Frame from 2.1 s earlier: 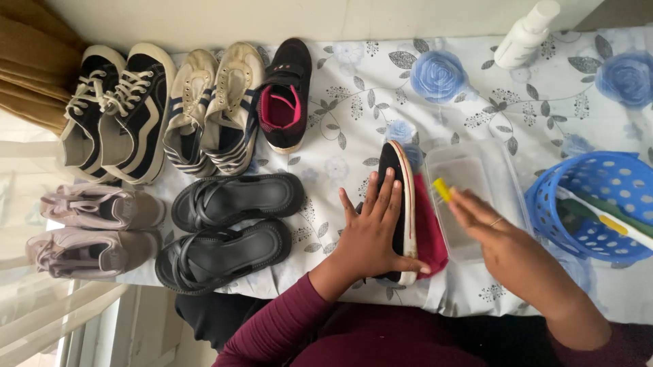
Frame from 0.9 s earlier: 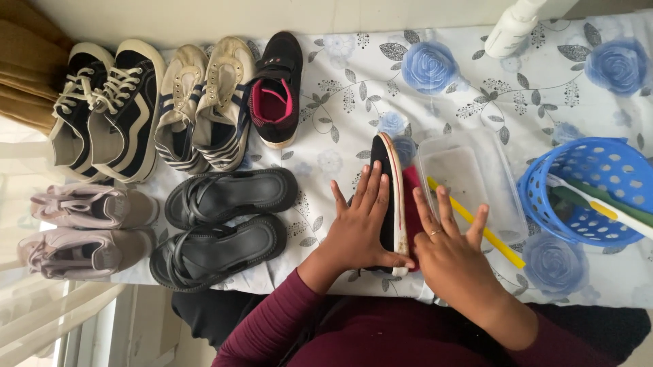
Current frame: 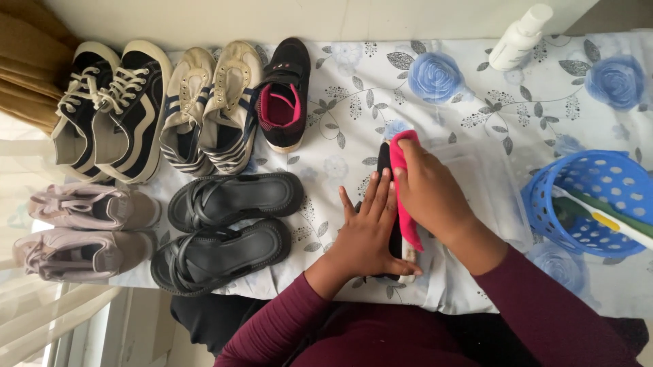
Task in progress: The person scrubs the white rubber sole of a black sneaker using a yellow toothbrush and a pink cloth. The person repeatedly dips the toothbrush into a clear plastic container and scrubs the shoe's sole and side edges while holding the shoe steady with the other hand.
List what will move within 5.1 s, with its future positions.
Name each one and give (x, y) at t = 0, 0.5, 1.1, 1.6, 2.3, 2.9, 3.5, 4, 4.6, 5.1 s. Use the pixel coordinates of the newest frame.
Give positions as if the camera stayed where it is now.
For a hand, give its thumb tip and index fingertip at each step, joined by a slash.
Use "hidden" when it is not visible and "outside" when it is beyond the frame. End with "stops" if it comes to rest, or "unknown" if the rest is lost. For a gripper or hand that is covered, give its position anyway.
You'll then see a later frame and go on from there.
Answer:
yellow toothbrush: (489, 220) (489, 220) (489, 220) (489, 220) (489, 220) (471, 208) stops
pink cloth: (404, 194) (405, 198) (406, 202) (409, 219) (417, 237) (428, 243) stops
right hand: (400, 171)/(400, 144) (412, 173)/(395, 161) (417, 207)/(401, 192) (422, 240)/(402, 221) (426, 214)/(426, 216) (486, 233)/(483, 201) (488, 240)/(478, 209) (473, 237)/(473, 207) (469, 241)/(473, 207) (485, 235)/(477, 204)

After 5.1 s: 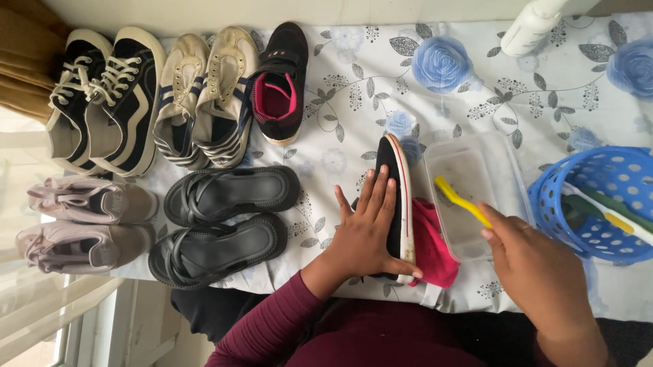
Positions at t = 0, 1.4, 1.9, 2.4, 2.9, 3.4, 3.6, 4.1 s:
yellow toothbrush: (473, 209) (428, 222) (416, 202) (411, 192) (421, 185) (408, 175) (401, 160) (404, 164)
right hand: (491, 237)/(483, 204) (431, 252)/(433, 219) (430, 251)/(419, 207) (427, 236)/(416, 198) (435, 232)/(426, 191) (426, 227)/(410, 182) (429, 216)/(401, 163) (429, 218)/(406, 171)

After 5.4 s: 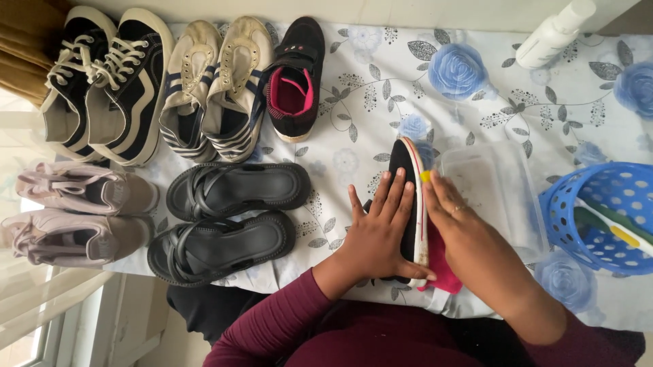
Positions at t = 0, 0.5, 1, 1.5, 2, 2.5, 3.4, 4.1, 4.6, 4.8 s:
yellow toothbrush: (425, 176) (422, 167) (422, 153) (431, 175) (432, 166) (425, 160) (429, 208) (430, 221) (429, 205) (430, 226)
right hand: (462, 237)/(424, 184) (457, 227)/(419, 176) (455, 206)/(419, 160) (460, 235)/(429, 183) (457, 221)/(431, 174) (460, 217)/(425, 166) (448, 267)/(425, 216) (454, 279)/(429, 227) (448, 267)/(429, 210) (456, 284)/(429, 236)

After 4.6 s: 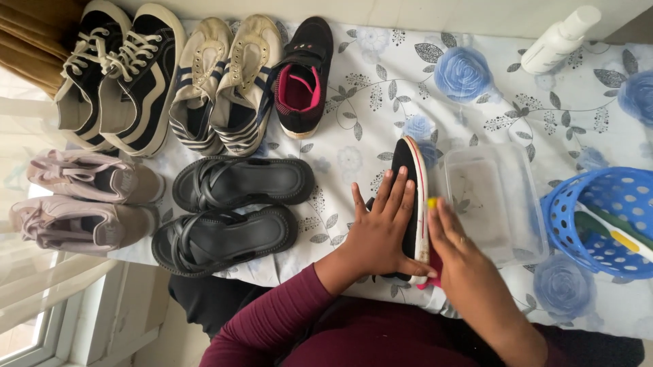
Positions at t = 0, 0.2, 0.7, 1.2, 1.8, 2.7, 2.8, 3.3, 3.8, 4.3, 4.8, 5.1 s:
yellow toothbrush: (432, 203) (432, 224) (424, 219) (425, 188) (426, 197) (420, 226) (424, 242) (422, 224) (423, 222) (425, 233) (423, 216) (428, 205)
left hand: (433, 277)/(411, 182) (435, 275)/(412, 183) (432, 273)/(411, 183) (433, 278)/(410, 182) (433, 277)/(411, 183) (432, 273)/(409, 183) (433, 278)/(411, 183) (422, 292)/(409, 185) stops
right hand: (449, 266)/(432, 207) (456, 282)/(431, 233) (459, 278)/(422, 224) (453, 251)/(423, 194) (453, 255)/(424, 203) (455, 281)/(419, 234) (452, 293)/(421, 250) (450, 274)/(421, 232) (450, 273)/(422, 228) (458, 286)/(423, 242) (451, 273)/(422, 222) (455, 266)/(427, 208)

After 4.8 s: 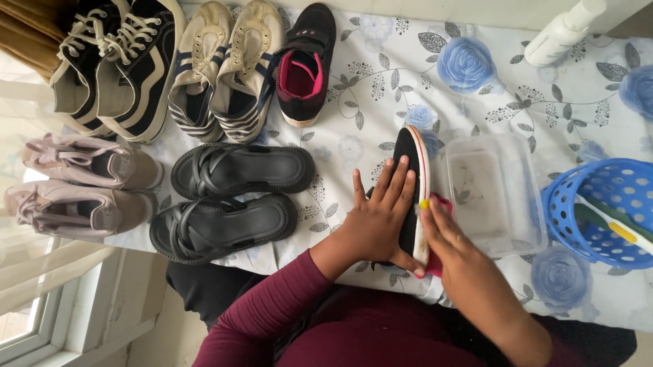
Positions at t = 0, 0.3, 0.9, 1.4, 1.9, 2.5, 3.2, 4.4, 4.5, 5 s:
yellow toothbrush: (423, 204) (429, 194) (430, 177) (421, 144) (420, 120) (430, 138) (415, 132) (410, 119) (413, 126) (408, 114)
right hand: (450, 262)/(422, 210) (455, 255)/(428, 196) (449, 226)/(428, 185) (448, 194)/(420, 153) (446, 166)/(420, 127) (468, 195)/(428, 146) (474, 174)/(413, 142) (464, 154)/(408, 127) (468, 163)/(412, 134) (459, 148)/(406, 120)

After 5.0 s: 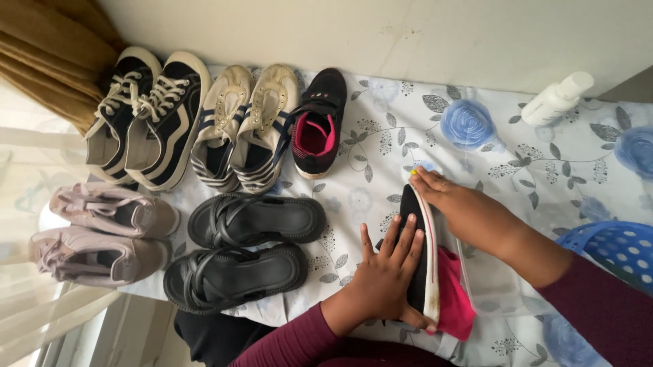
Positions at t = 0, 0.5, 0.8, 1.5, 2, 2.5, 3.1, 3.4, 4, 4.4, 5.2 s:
yellow toothbrush: (414, 173) (432, 197) (424, 180) (434, 191) (430, 185) (437, 209) (439, 233) (433, 194) (430, 195) (428, 204) (496, 281)
right hand: (463, 207)/(412, 179) (484, 249)/(431, 204) (471, 227)/(421, 186) (470, 239)/(433, 197) (466, 235)/(427, 190) (470, 261)/(438, 214) (471, 289)/(439, 239) (466, 245)/(432, 199) (472, 247)/(428, 202) (469, 258)/(426, 212) (498, 294)/(479, 265)

